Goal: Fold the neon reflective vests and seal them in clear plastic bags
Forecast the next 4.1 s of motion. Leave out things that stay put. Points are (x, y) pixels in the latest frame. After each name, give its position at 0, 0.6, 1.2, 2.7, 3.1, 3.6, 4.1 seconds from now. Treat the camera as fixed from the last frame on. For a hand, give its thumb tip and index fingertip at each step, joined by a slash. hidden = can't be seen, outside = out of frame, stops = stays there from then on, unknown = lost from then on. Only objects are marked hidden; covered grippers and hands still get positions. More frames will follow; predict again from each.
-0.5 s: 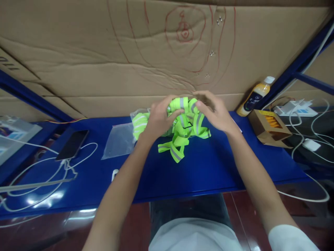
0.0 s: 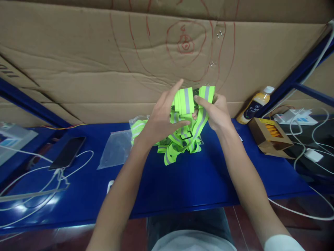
neon reflective strap vest with black buckle: (188, 123) (184, 133) (191, 133) (191, 127) (191, 125) (187, 133) (186, 137)
left hand: (196, 122)/(189, 87) (186, 113)/(187, 104) (190, 113)/(183, 95) (193, 114)/(187, 106) (188, 105)/(181, 104) (183, 115)/(186, 103) (181, 118)/(181, 112)
right hand: (191, 93)/(194, 101) (188, 113)/(190, 105) (193, 97)/(198, 102) (200, 84)/(203, 89) (202, 82)/(204, 88) (183, 106)/(190, 102) (180, 110)/(186, 106)

